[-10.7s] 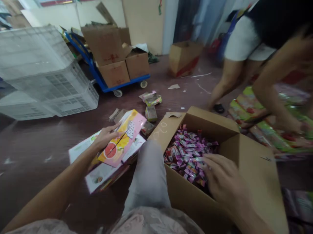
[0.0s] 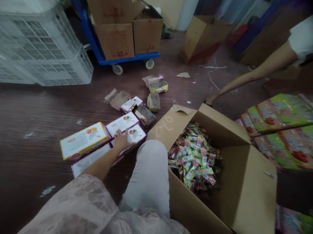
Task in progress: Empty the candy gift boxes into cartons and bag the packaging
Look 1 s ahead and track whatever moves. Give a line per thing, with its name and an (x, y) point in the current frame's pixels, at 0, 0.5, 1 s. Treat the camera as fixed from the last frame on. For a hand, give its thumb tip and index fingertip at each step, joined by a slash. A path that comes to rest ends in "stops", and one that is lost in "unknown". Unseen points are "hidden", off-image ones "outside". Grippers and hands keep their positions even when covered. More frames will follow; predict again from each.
purple and white passion fruit candy box: (130, 138) (132, 143) (159, 118)
left hand: (136, 141)/(126, 130) (132, 153)/(131, 137) (149, 120)/(146, 107)

